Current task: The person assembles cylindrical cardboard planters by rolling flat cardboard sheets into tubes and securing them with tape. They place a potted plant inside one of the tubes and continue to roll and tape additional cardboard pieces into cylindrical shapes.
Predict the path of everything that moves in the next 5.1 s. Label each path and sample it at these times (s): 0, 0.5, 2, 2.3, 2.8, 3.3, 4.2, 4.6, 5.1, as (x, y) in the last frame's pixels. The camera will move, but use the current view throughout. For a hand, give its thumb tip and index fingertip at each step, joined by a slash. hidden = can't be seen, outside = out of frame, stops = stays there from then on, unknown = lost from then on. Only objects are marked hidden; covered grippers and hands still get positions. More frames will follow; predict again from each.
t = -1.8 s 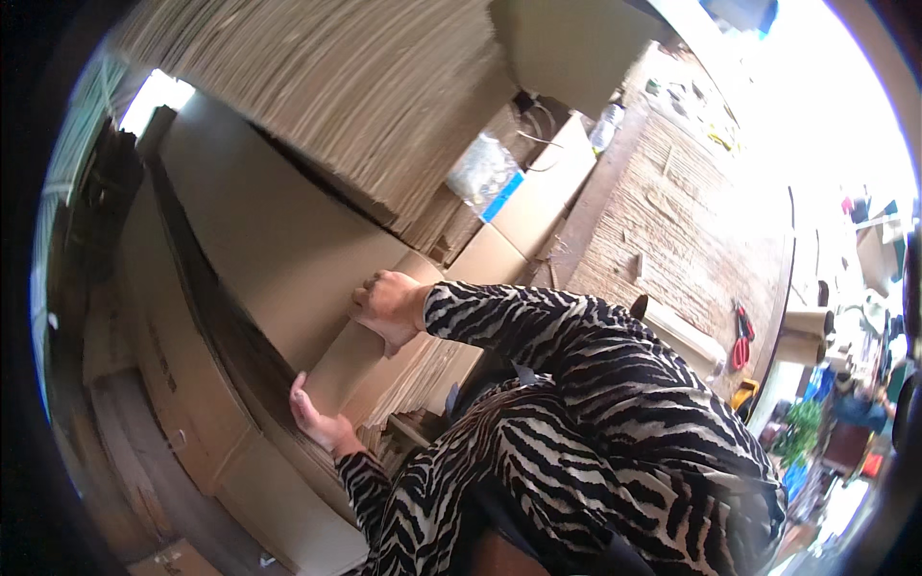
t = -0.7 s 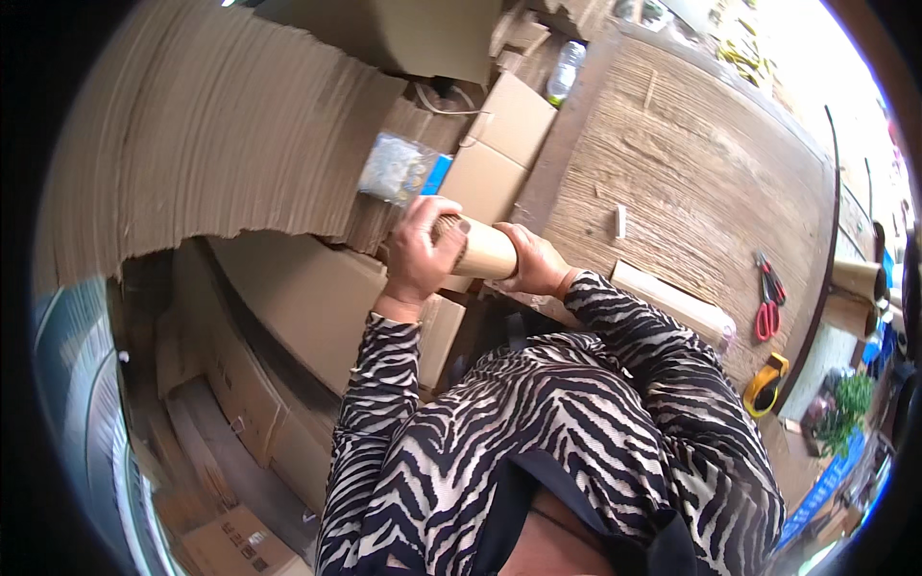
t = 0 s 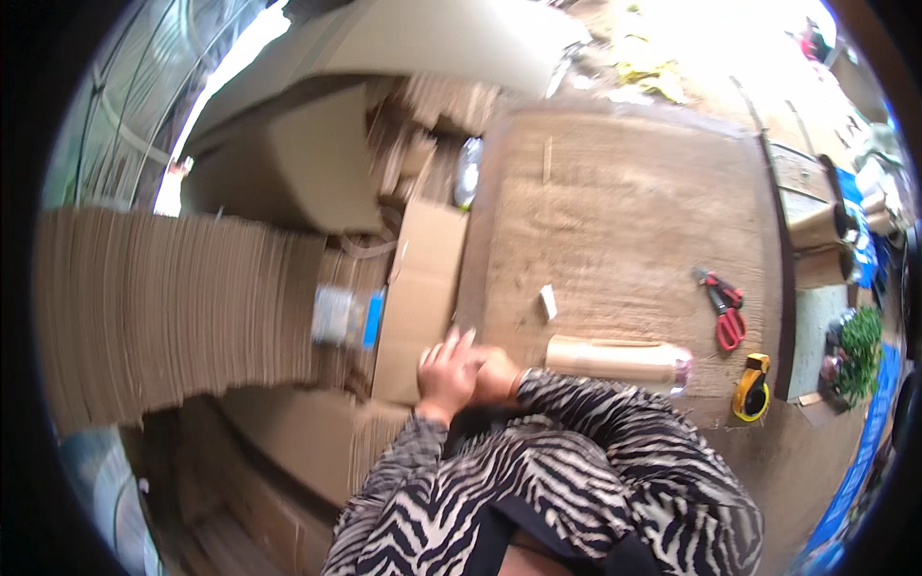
corrugated cardboard sheet: hidden hidden (582, 356) (619, 256) stops
potted plant in cardboard tube: (617, 361) (617, 361) (617, 361) (617, 361) (621, 372) (605, 390) (624, 351) (626, 364) (622, 358)
left hand: (483, 361)/(468, 329) (491, 346)/(470, 308) (544, 363)/(546, 343) (601, 300)/(602, 298) (565, 343)/(540, 316) (529, 381)/(525, 378) (574, 348)/(557, 335) (548, 369)/(542, 359) (564, 363)/(570, 363)
right hand: (460, 397)/(450, 365) (462, 399)/(450, 367) (612, 368)/(628, 334) (662, 322)/(688, 288) (656, 388)/(666, 340) (649, 407)/(665, 362) (672, 388)/(691, 352) (685, 410)/(699, 353) (695, 416)/(708, 353)

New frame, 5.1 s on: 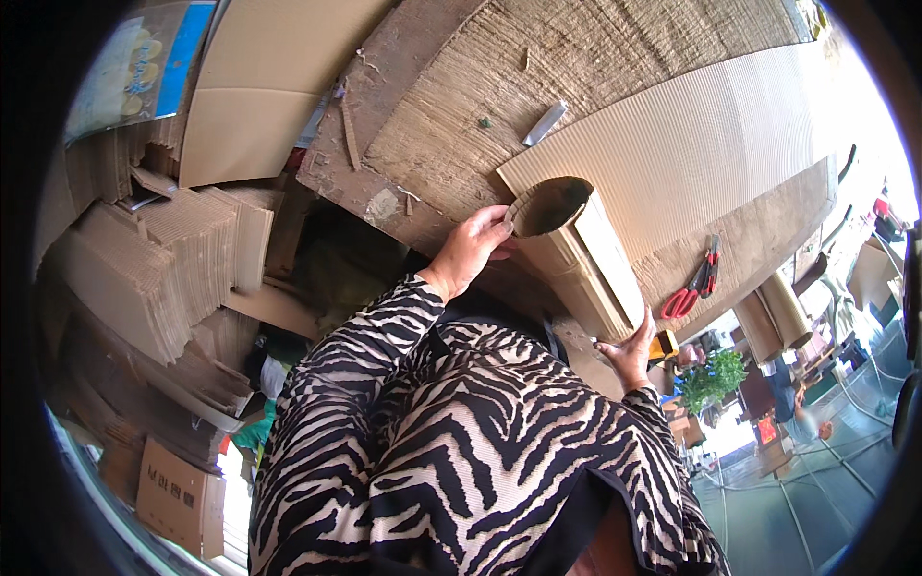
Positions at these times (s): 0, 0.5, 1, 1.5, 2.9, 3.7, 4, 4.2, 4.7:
corrugated cardboard sheet: (670, 151) (670, 151) (670, 151) (670, 151) (670, 151) (670, 151) (655, 177) (654, 179) (644, 207)
potted plant in cardboard tube: (581, 259) (598, 248) (576, 242) (568, 238) (560, 246) (587, 241) (585, 237) (586, 239) (595, 261)
left hand: (510, 223)/(512, 213) (535, 245)/(534, 216) (514, 224)/(506, 202) (504, 209)/(494, 189) (513, 244)/(512, 236) (547, 248)/(551, 239) (547, 246)/(549, 238) (554, 241)/(555, 230) (562, 279)/(573, 266)
right hand: (592, 348)/(648, 307) (632, 341)/(651, 286) (604, 340)/(633, 286) (601, 338)/(627, 285) (560, 321)/(624, 293) (590, 296)/(635, 248) (596, 292)/(637, 244) (598, 291)/(638, 242) (613, 298)/(629, 246)

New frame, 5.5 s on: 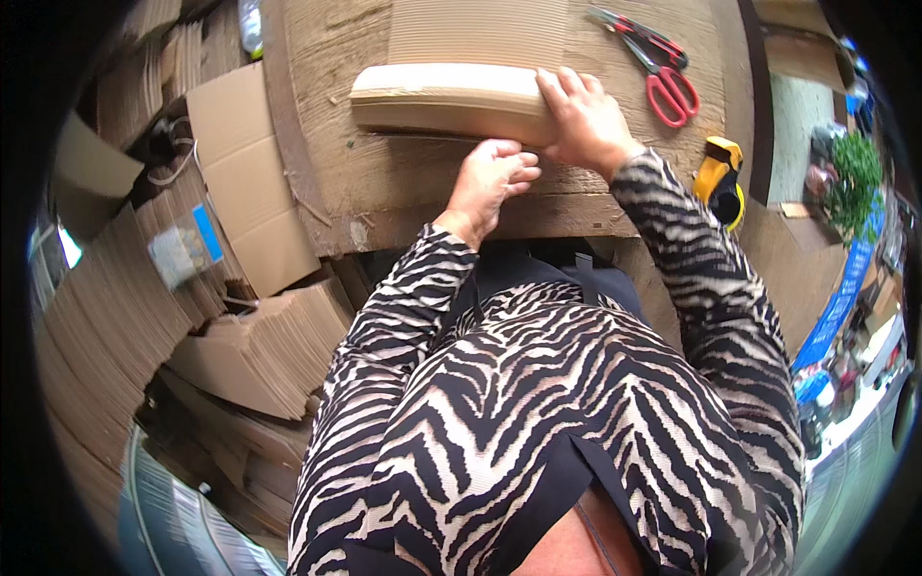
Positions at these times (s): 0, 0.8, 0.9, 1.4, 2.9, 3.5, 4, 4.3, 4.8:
corrugated cardboard sheet: (478, 36) (490, 13) (490, 11) (496, 4) (466, 55) (473, 31) (467, 50) (471, 46) (477, 39)
potted plant in cardboard tube: (461, 101) (477, 75) (477, 74) (478, 70) (503, 145) (499, 126) (487, 138) (481, 133) (480, 124)
left hand: (522, 159)/(523, 152) (519, 115)/(526, 103) (525, 113)/(528, 108) (532, 100)/(530, 94) (535, 168)/(545, 110) (538, 130)/(547, 105) (543, 133)/(542, 93) (549, 125)/(538, 105) (542, 118)/(530, 107)
right hand: (552, 148)/(542, 74) (565, 122)/(577, 52) (566, 122)/(578, 53) (566, 122)/(574, 52) (589, 154)/(598, 128) (551, 178)/(578, 102) (575, 171)/(559, 92) (579, 167)/(567, 90) (570, 160)/(563, 88)

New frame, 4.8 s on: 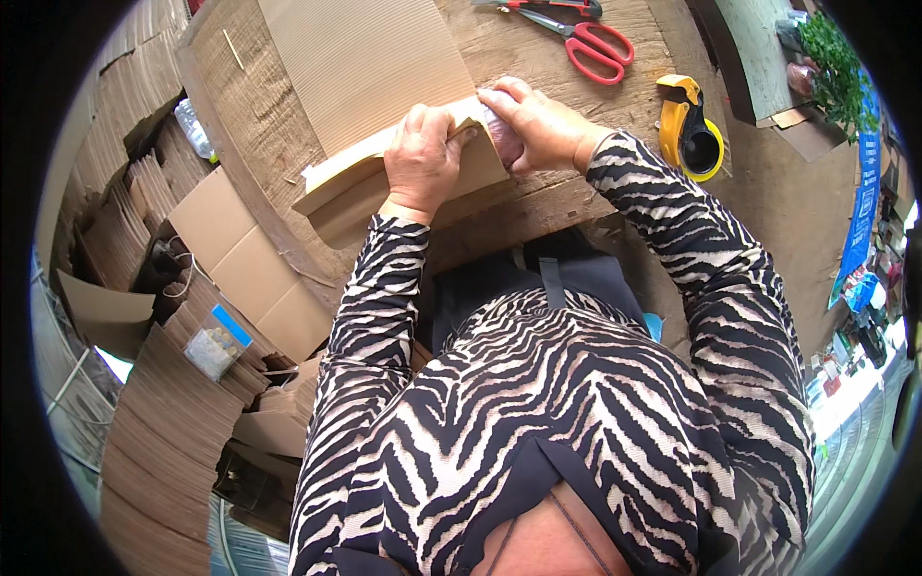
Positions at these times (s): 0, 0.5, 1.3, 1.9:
left hand: (468, 134)/(449, 130) (470, 131)/(455, 117) (481, 125)/(467, 117) (412, 152)/(400, 152)
right hand: (517, 160)/(481, 93) (518, 158)/(481, 95) (507, 170)/(492, 107) (520, 189)/(489, 128)

